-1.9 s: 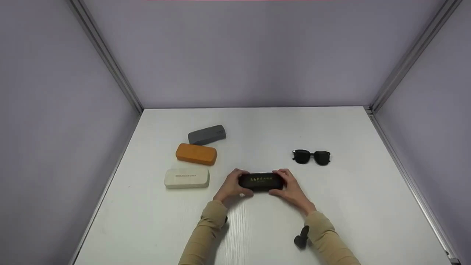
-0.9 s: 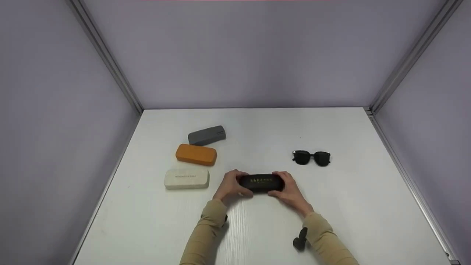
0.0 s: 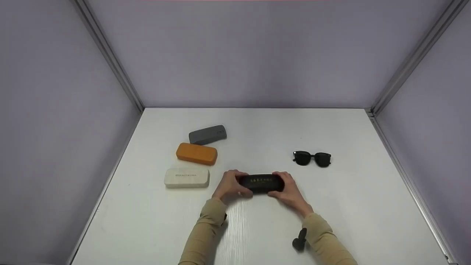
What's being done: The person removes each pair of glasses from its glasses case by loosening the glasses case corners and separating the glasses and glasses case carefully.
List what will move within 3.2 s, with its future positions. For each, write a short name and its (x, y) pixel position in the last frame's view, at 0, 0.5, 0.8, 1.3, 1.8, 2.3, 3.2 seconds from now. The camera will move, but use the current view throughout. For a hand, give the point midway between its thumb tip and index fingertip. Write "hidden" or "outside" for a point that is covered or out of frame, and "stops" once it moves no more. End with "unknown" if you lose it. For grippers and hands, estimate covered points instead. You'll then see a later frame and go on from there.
left hand: (250, 184) (249, 184) (249, 183) (249, 179) (249, 175) stops

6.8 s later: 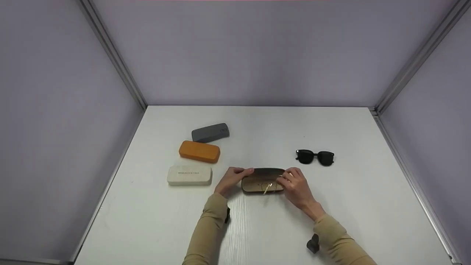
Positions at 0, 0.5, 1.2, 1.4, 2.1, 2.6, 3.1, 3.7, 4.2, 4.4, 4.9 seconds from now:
gold wire-frame glasses: (277, 183) (295, 176) (313, 169) (315, 169) (315, 171) stops
right hand: (278, 180) (295, 173) (312, 165) (314, 164) (315, 166) (314, 166) (297, 166) (275, 180) stops

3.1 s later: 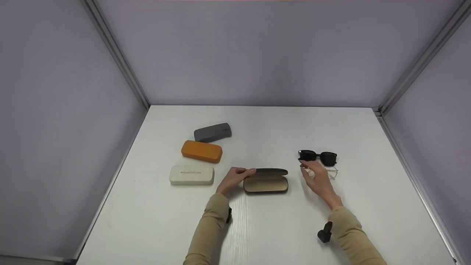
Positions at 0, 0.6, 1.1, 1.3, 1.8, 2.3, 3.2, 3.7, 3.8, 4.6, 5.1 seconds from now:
left hand: (253, 173) (254, 174) (253, 173) (253, 173) (254, 174) (253, 178) (252, 183) stops
right hand: (299, 166) (277, 180) (278, 181) (278, 181) (278, 182) (278, 182) (278, 180) (277, 183) stops

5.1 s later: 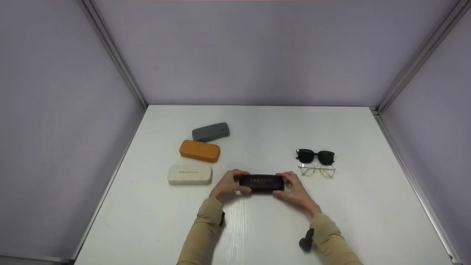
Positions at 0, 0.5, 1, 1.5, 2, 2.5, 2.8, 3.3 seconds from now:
black glasses case: (261, 183) (255, 186) (242, 190) (225, 192) (203, 192) (188, 190) stops
left hand: (249, 183) (242, 186) (228, 189) (209, 190) (185, 191) (169, 191) (166, 186) (171, 162)
right hand: (273, 184) (268, 187) (257, 190) (243, 193) (221, 193) (207, 192) (208, 189) (219, 170)

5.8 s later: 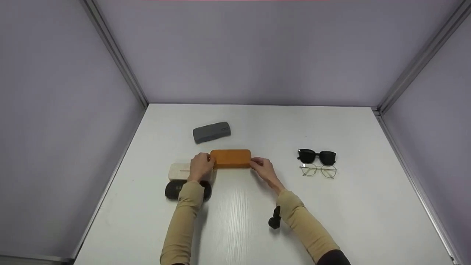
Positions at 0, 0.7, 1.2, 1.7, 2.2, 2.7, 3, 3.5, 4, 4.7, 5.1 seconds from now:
orange glasses case: (231, 159) (249, 165) (256, 170) (258, 175) (259, 179) stops
left hand: (212, 161) (229, 166) (237, 165) (241, 170) (243, 173) (245, 179) stops
right hand: (249, 161) (267, 167) (272, 166) (274, 169) (278, 174) (271, 179) (269, 180) stops

